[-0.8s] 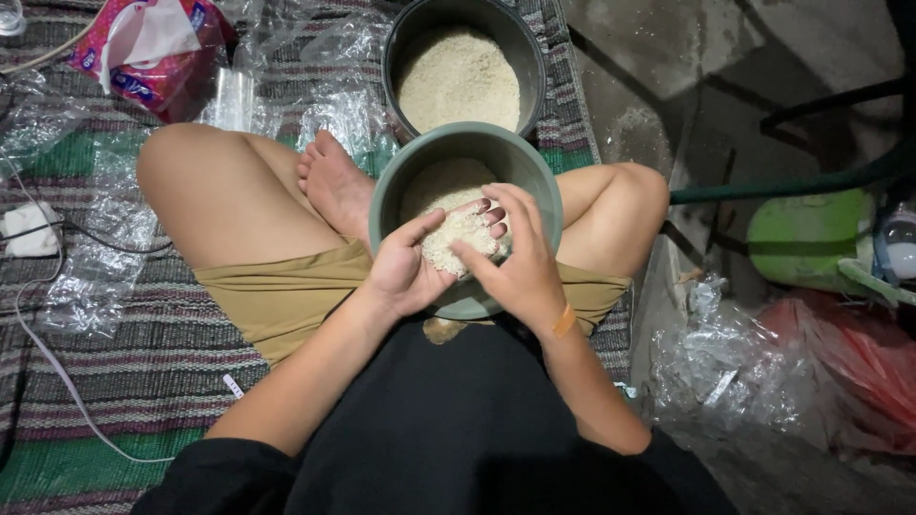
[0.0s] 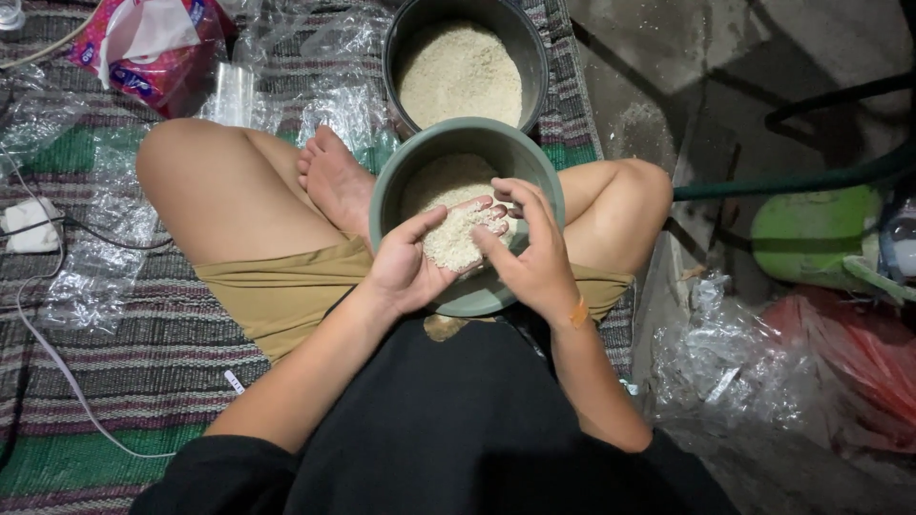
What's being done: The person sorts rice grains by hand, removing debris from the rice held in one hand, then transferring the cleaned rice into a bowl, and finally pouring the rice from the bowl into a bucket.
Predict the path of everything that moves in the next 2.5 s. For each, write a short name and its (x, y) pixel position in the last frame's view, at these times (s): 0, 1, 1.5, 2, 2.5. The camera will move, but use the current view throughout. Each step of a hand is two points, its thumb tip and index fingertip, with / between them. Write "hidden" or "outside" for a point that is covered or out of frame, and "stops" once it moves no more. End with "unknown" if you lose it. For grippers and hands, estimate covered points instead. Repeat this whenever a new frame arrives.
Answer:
right hand: (472, 229)/(494, 182) (488, 218)/(494, 211) (490, 216)/(497, 215) (516, 210)/(514, 217) (494, 218)/(492, 216)

